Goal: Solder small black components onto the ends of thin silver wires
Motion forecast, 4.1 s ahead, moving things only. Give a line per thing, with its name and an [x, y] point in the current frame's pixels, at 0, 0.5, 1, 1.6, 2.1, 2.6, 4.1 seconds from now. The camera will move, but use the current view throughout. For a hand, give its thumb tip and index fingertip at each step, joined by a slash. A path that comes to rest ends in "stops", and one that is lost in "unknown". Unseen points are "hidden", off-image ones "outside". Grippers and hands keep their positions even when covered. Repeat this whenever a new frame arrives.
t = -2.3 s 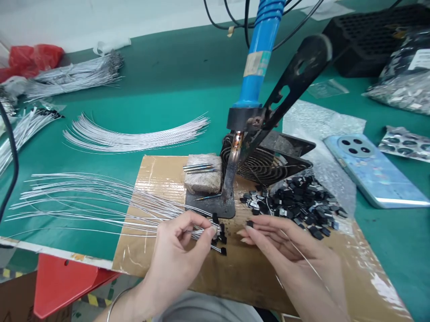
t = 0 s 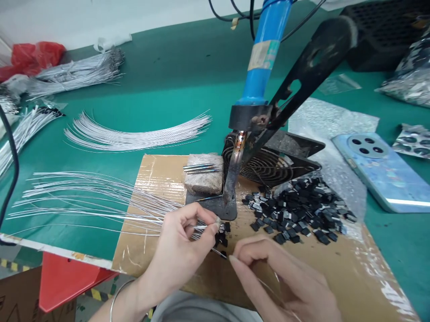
thin solder wire: [272, 291] [269, 261] [270, 255] [272, 247] [272, 247] [272, 248] [270, 251]
pair of thin silver wires: [116, 216] [118, 212] [121, 209] stops
small black component: [226, 227] [226, 217] [226, 210] [228, 206] stops
left hand: [219, 225]/[216, 231] [219, 218]/[218, 223] [218, 210]/[218, 216] [220, 206]/[221, 210] stops
right hand: [243, 255]/[251, 275] [250, 234]/[253, 258] [250, 224]/[253, 246] [249, 218]/[257, 240] [250, 219]/[256, 242] [251, 217]/[256, 241] [246, 222]/[253, 241]

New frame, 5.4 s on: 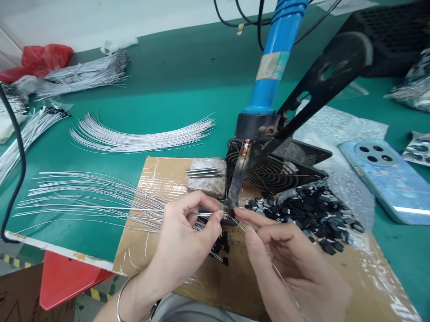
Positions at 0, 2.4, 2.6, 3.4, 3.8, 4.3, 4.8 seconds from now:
thin solder wire: [271, 260] [269, 265] [269, 267] [268, 268] [268, 268] [267, 268] [298, 261]
right hand: [245, 235]/[251, 247] [241, 234]/[247, 245] [242, 234]/[247, 244] [240, 234]/[245, 244] stops

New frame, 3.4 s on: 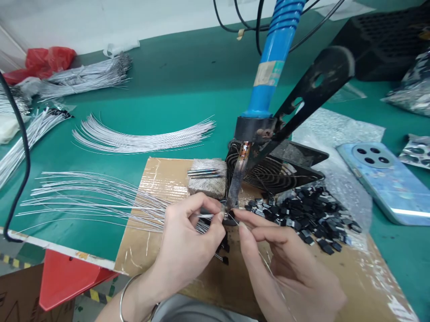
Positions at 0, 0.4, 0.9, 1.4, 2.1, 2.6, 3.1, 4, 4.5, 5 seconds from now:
thin solder wire: [267, 266] [267, 266] [266, 265] [296, 260] [331, 253] [307, 265] [280, 279] [273, 300] [263, 295] [286, 280]
pair of thin silver wires: hidden hidden hidden hidden hidden [156, 131] [98, 193] [130, 225] [135, 216] [129, 220]
left hand: [221, 215]/[225, 220] [221, 216]/[225, 221] [220, 215]/[225, 221] [215, 218]/[217, 223] [159, 152]/[167, 151] [152, 135]/[153, 138] [125, 220]/[119, 228] [153, 236]/[148, 244] [199, 263]/[208, 248] [222, 253]/[216, 262]

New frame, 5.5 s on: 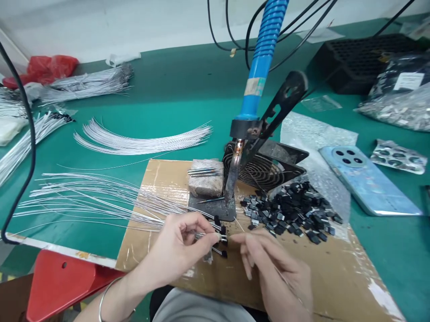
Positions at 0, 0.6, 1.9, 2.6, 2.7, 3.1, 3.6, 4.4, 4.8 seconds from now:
thin solder wire: [272, 264] [264, 264] [264, 262] [265, 260] [265, 262] [268, 261] [275, 263] [335, 288] [322, 281]
left hand: [219, 235]/[213, 243] [219, 235]/[213, 245] [218, 233]/[215, 246] [217, 227]/[214, 241] [217, 228]/[214, 241] [216, 231]/[217, 244] [218, 233]/[217, 245] [219, 228]/[219, 233] [218, 229]/[220, 233]
right hand: [247, 240]/[234, 239] [229, 238]/[221, 236] [231, 237]/[224, 242] [232, 237]/[223, 229] [228, 240]/[222, 232] [230, 237]/[224, 236] [233, 238]/[225, 239] [279, 241]/[280, 239] unknown

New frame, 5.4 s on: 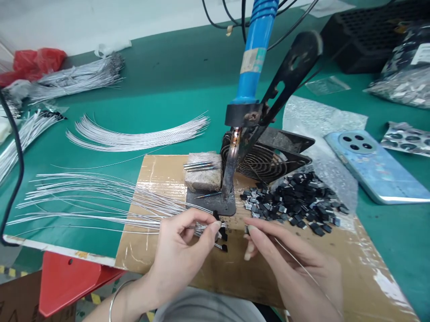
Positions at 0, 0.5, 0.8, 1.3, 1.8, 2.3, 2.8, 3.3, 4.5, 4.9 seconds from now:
thin solder wire: [302, 267] [282, 265] [282, 263] [278, 262] [268, 250] [266, 246] [268, 239] stops
pair of thin silver wires: [119, 220] [120, 218] [122, 216] [123, 214] [121, 209] [120, 205] [123, 200] stops
small black component: [247, 230] [228, 226] [229, 224] [232, 222] [228, 214] [223, 202] [221, 193] stops
left hand: [214, 224]/[217, 231] [221, 228]/[222, 236] [222, 226]/[224, 233] [224, 224]/[224, 232] [219, 216]/[220, 221] [217, 208]/[218, 214] [217, 199]/[219, 203] stops
right hand: [249, 228]/[244, 222] [232, 227]/[226, 222] [232, 227]/[225, 221] [240, 224]/[229, 216] [262, 229]/[260, 245] [240, 218]/[248, 238] [241, 208]/[247, 228] stops

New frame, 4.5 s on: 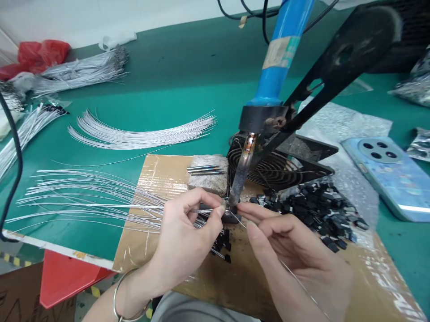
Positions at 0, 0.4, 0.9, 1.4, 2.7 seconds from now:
right hand: [249, 221]/[254, 241] [248, 222]/[254, 241] [250, 224]/[253, 240] [247, 223]/[251, 239] [241, 230]/[246, 236]

